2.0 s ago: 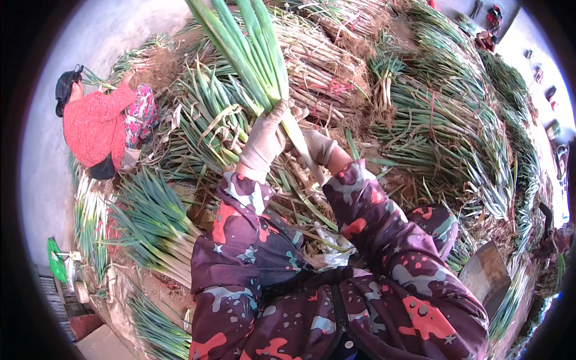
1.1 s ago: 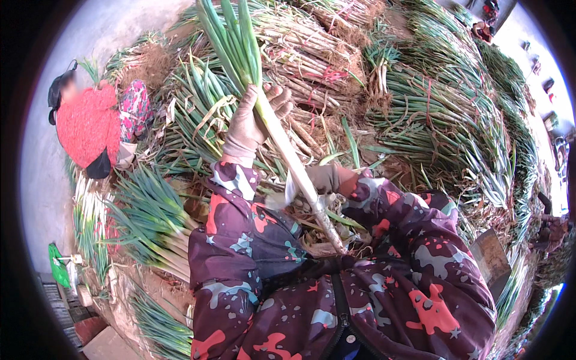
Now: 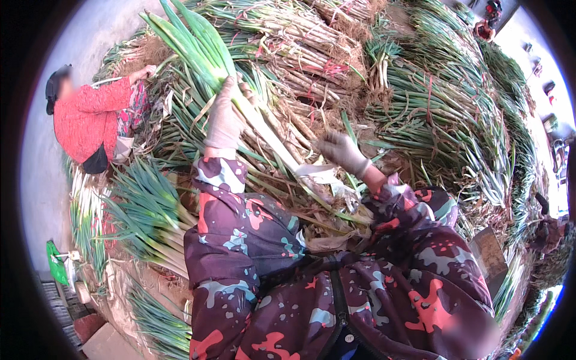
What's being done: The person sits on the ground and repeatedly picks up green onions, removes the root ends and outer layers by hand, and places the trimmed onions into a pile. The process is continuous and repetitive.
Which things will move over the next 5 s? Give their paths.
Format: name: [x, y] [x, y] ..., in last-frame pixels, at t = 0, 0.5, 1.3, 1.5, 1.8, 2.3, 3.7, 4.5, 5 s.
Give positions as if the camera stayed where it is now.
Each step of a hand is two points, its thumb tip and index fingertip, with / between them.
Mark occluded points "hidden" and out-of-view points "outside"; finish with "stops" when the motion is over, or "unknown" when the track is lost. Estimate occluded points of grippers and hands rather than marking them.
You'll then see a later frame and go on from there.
green onion with broad leaves: [245, 108] [234, 122] [260, 107] [233, 112] [178, 145] [160, 327] hidden hidden hidden
green onion with long white stalk and bushy roots: hidden hidden hidden hidden hidden hidden [260, 100] [245, 111] [243, 107]
left hand: [228, 79]/[239, 78] [203, 88]/[214, 90] [242, 77]/[244, 82] [224, 86]/[224, 90] [162, 121]/[169, 111] [172, 323]/[166, 320] [243, 84]/[257, 78] [227, 87]/[238, 87] [231, 95]/[233, 85]
right hand: [319, 147]/[322, 147] [306, 191]/[301, 193] [359, 216]/[350, 225] [369, 240]/[359, 243] [353, 205]/[350, 210] [341, 197]/[346, 202] [291, 136]/[297, 126] [298, 156]/[300, 148] [316, 173]/[315, 164]

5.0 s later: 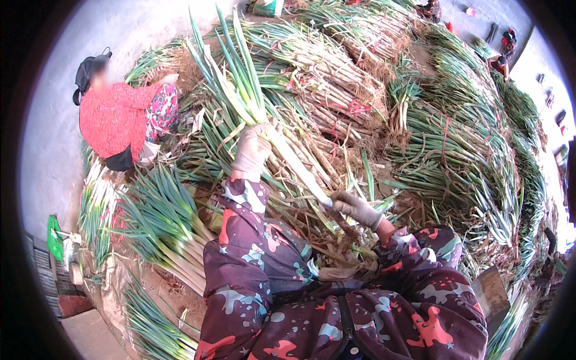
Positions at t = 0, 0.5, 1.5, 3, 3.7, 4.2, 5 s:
green onion with long white stalk and bushy roots: [274, 137] [286, 103] [270, 90] [262, 138] [247, 148] [258, 160] [270, 132]
left hand: [265, 124]/[267, 115] [319, 141]/[328, 134] [327, 153]/[325, 154] [245, 111]/[254, 114] [225, 119]/[230, 122] [231, 124]/[240, 130] [243, 100]/[251, 96]
right hand: [334, 207]/[334, 197] [328, 192]/[328, 181] [324, 179]/[327, 167] [350, 245]/[354, 239] [359, 254]/[361, 251] [322, 227]/[314, 219] [330, 210]/[326, 198]

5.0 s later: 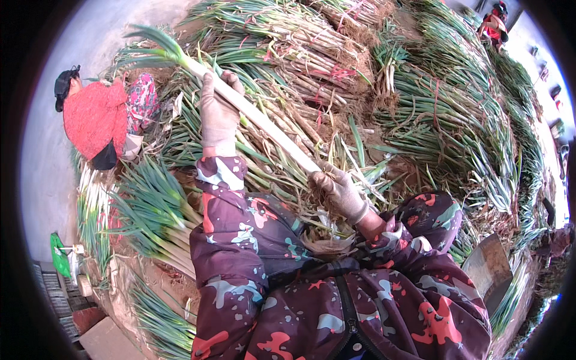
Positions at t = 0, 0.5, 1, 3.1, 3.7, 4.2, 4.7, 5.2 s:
green onion with long white stalk and bushy roots: [241, 104] [235, 90] [243, 95] [245, 120] [242, 113] [241, 98] [158, 190] [161, 340]
left hand: [211, 76]/[219, 71] [232, 62]/[229, 60] [245, 67]/[242, 66] [234, 68]/[236, 78] [217, 71]/[230, 63] [237, 73]/[244, 77] [127, 162]/[135, 154] [165, 335]/[159, 339]
right hand: [313, 180]/[309, 167] [291, 177]/[291, 173] [290, 168]/[291, 167] [302, 205]/[291, 201] [301, 217]/[293, 215] [270, 188]/[269, 186] [326, 198]/[324, 196] [323, 162]/[324, 160]

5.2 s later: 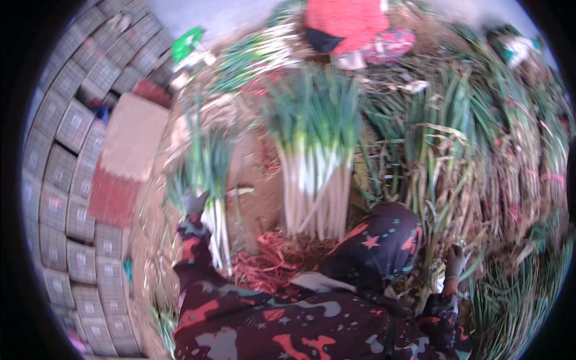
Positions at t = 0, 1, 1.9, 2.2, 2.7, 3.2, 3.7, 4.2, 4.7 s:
green onion with slightly curved stalk: hidden [489, 185] [503, 192] [488, 181] [469, 170] [494, 174] [513, 171] [500, 168] [474, 162]
left hand: [207, 187]/[196, 182] [492, 175]/[493, 170] [508, 170]/[512, 178] [494, 149]/[498, 156] [474, 123]/[480, 132] [495, 161]/[501, 155] [507, 168]/[505, 174] [505, 156]/[505, 155] [478, 120]/[482, 124]
right hand: [449, 247]/[450, 247] [468, 232]/[471, 232] [512, 183]/[514, 179] [483, 215]/[483, 216] [438, 280]/[444, 277] [454, 254]/[455, 250] [476, 252]/[475, 248] [476, 224]/[486, 221] [440, 292]/[441, 291]

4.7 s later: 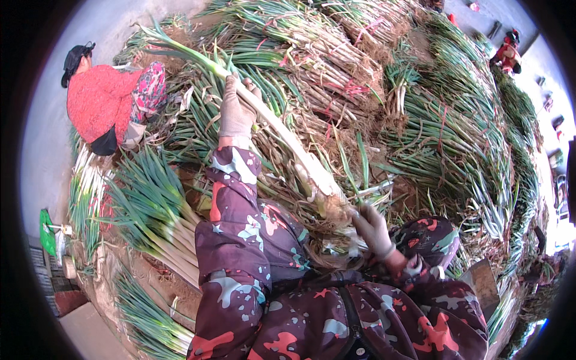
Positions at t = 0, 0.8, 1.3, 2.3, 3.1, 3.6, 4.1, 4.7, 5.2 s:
green onion with slightly curved stalk: [261, 108] [232, 133] [124, 268] hidden hidden hidden hidden hidden hidden
green onion with curled leaves: hidden hidden hidden hidden [292, 122] [280, 110] [315, 64] [278, 126] [271, 130]
left hand: [230, 78]/[240, 75] [184, 95]/[206, 89] [126, 268]/[127, 263] [294, 110]/[296, 109] [281, 83]/[288, 78] [251, 81]/[259, 72] [306, 136]/[301, 137] [259, 87]/[264, 93] [271, 95]/[271, 101]
right hand: [352, 218]/[353, 215] [378, 242]/[372, 239] [341, 187]/[342, 185] [332, 198]/[338, 183] [313, 137]/[316, 138] [335, 173]/[343, 155] [337, 129]/[345, 113] [328, 186]/[320, 182] [382, 231]/[384, 231]

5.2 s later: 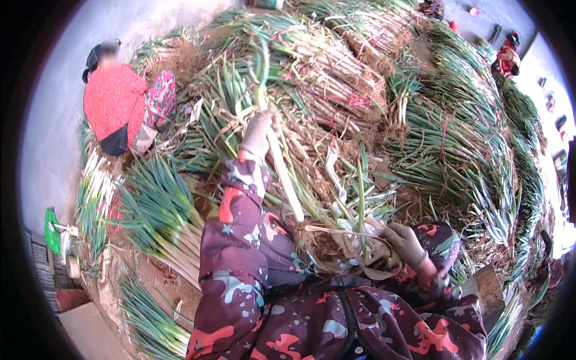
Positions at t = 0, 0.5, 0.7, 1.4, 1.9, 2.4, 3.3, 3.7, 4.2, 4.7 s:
green onion with curled leaves: [272, 142] [323, 181] [293, 188] [133, 194] [156, 246] [167, 246] stops
peeled green onion with slender stalk: [184, 243] [184, 243] [184, 243] [184, 243] [184, 243] [184, 243] [195, 236] [186, 229] [198, 223] [199, 224]
left hand: [271, 110]/[272, 115] [333, 186]/[334, 169] [303, 193]/[307, 180] [106, 168]/[111, 166] [160, 241]/[156, 238] [207, 247]/[197, 246] [208, 237]/[204, 235] [193, 224]/[192, 221] [212, 233]/[200, 229] [197, 218]/[192, 215]
right hand: [380, 235]/[383, 235] [349, 140]/[345, 134] [378, 141]/[374, 136] [333, 253]/[334, 262] [360, 210]/[357, 217] [353, 221]/[351, 228] [353, 225]/[351, 230] [351, 227]/[350, 231] [352, 229]/[350, 234] [351, 231]/[350, 236]

